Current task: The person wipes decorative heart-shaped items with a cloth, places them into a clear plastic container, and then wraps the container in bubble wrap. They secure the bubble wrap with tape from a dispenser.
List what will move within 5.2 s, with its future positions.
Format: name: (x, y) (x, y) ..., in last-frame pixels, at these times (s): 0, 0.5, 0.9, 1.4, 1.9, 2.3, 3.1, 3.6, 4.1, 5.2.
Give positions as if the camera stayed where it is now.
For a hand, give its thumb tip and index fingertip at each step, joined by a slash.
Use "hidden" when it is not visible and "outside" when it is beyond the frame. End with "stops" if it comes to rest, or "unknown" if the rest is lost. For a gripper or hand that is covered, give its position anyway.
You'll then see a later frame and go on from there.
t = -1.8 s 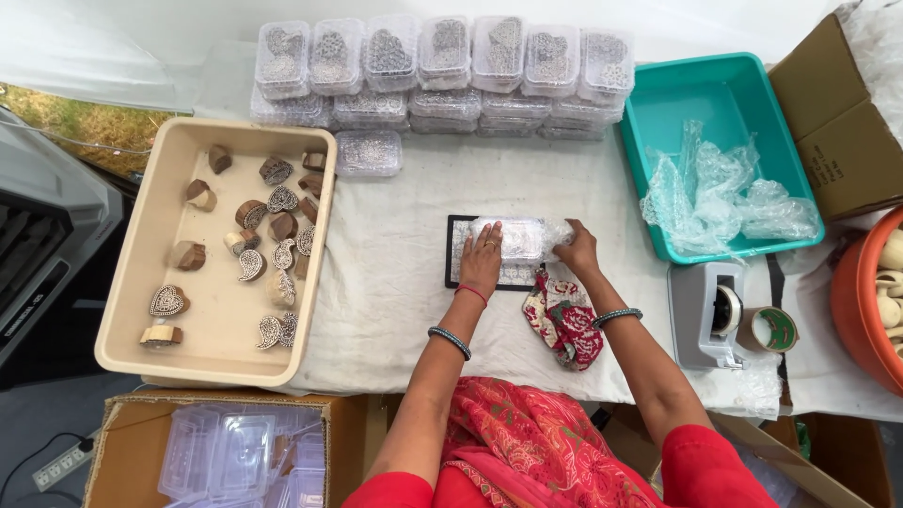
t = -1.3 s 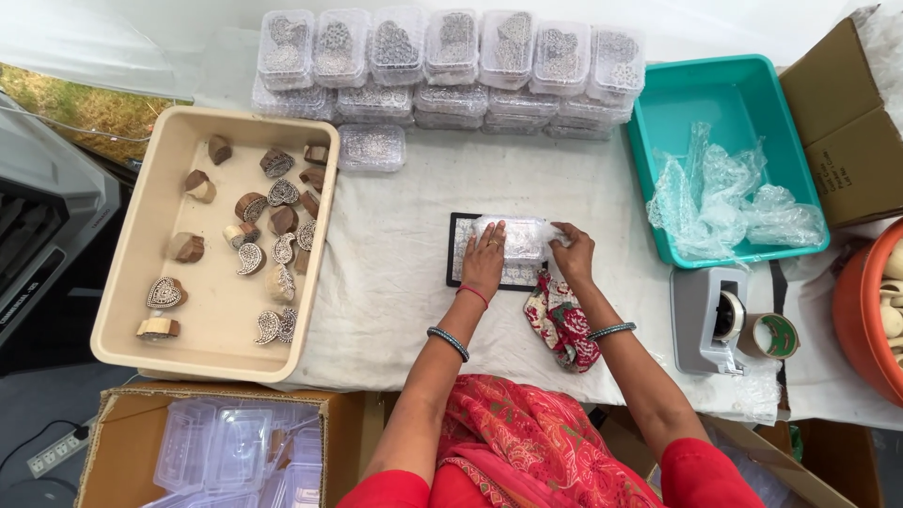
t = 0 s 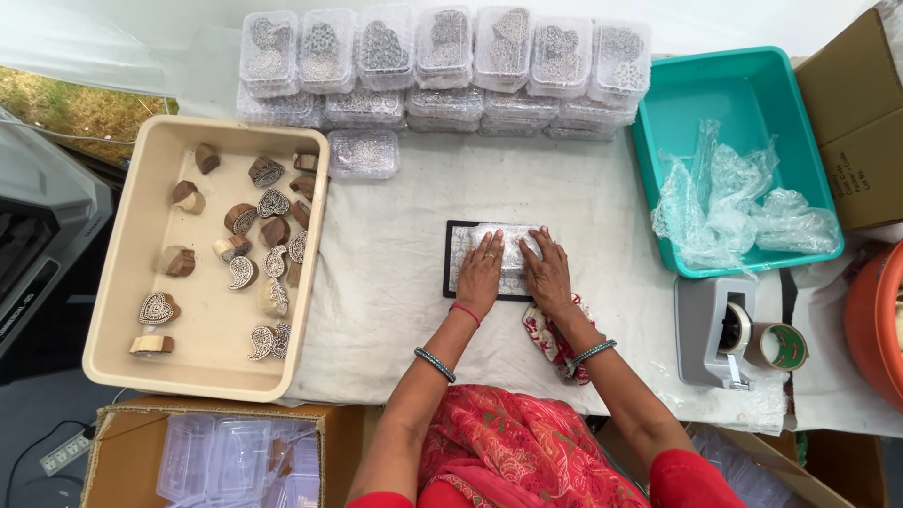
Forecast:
left hand: (492, 266)/(501, 240) (513, 277)/(517, 240) (517, 275)/(511, 239) (520, 281)/(515, 240) (520, 282)/(511, 240) (519, 283)/(510, 240) (516, 286)/(512, 239) (507, 278)/(512, 241) (512, 288)/(514, 246) (512, 287)/(514, 243)
right hand: (528, 259)/(520, 239) (521, 259)/(518, 233) (546, 247)/(548, 225) (519, 256)/(514, 229) (563, 250)/(562, 231) (536, 258)/(544, 231) (530, 222)/(536, 216) (517, 253)/(512, 228) (513, 255)/(513, 225) (724, 360)/(719, 359)

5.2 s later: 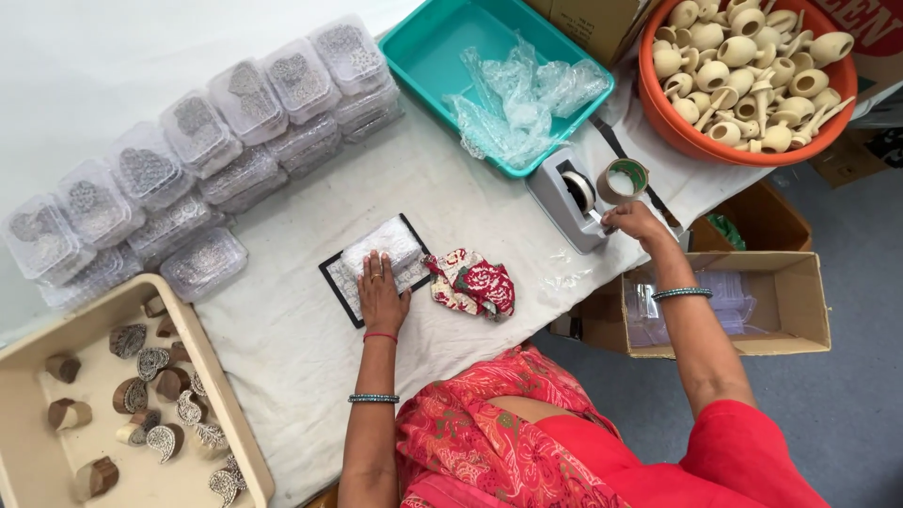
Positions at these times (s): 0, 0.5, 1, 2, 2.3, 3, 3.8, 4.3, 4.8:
strip of clear tape: (597, 217) (615, 227) (609, 228) (386, 232) (378, 235) (367, 248) (372, 243) (366, 250) (369, 241)
right hand: (604, 218)/(602, 220) (622, 222)/(626, 228) (615, 234)/(617, 237) (377, 237)/(374, 226) (376, 249)/(368, 213) (362, 248)/(370, 247) (375, 241)/(372, 239) (366, 250)/(372, 247) (370, 245)/(373, 231)

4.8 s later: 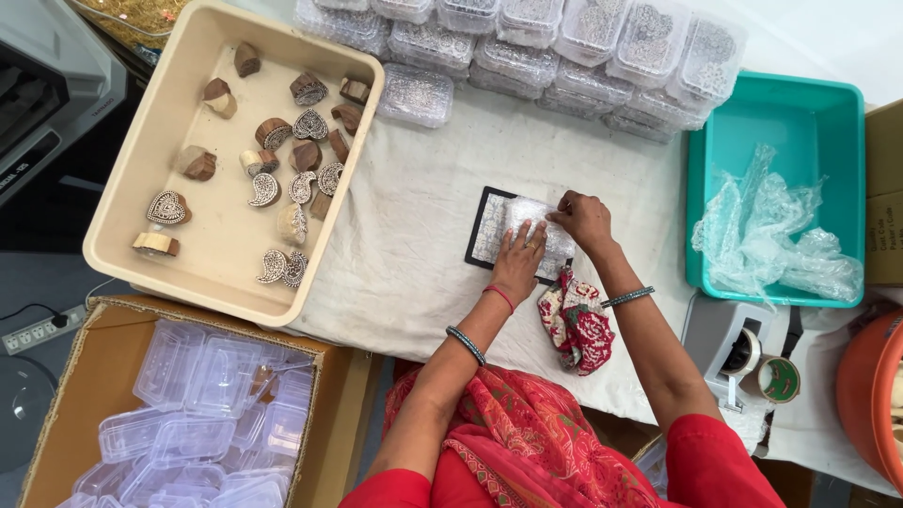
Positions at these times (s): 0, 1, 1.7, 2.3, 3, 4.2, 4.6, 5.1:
strip of clear tape: hidden hidden hidden (728, 379) (738, 399) (681, 350) (542, 232) (537, 228)
left hand: (533, 279)/(544, 232) (527, 260)/(528, 234) (533, 270)/(542, 236) (535, 271)/(547, 236) (534, 270)/(548, 236) (529, 269)/(540, 236) stops
right hand: (547, 217)/(561, 209) (554, 261)/(551, 235) (623, 286)/(624, 275) (735, 387)/(730, 388) (749, 396)/(744, 400) (684, 351)/(690, 354) (545, 234)/(549, 235) (536, 232)/(543, 230)

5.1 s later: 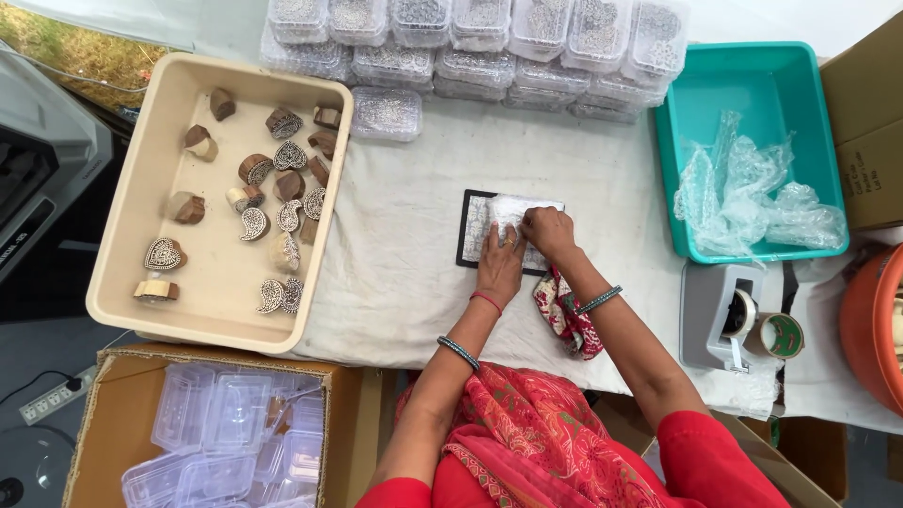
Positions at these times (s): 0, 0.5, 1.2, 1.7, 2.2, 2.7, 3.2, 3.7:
clear plastic container in bubble wrap: (525, 219) (527, 219) (527, 222) (519, 230) (516, 229) (498, 234) (478, 251) (454, 238)
strip of clear tape: (522, 223) (548, 223) hidden hidden hidden hidden hidden hidden
left hand: (514, 261)/(522, 232) (518, 272)/(526, 231) (483, 212)/(483, 210) (491, 239)/(478, 227) (490, 244)/(477, 231) (473, 243)/(462, 237) (452, 254)/(450, 251) (424, 239)/(428, 243)
right hand: (521, 226)/(527, 224) (544, 231)/(575, 210) (555, 244)/(563, 208) (556, 244)/(569, 229) (534, 245)/(548, 240) (527, 247)/(534, 236) (505, 262)/(505, 268) (481, 246)/(482, 254)

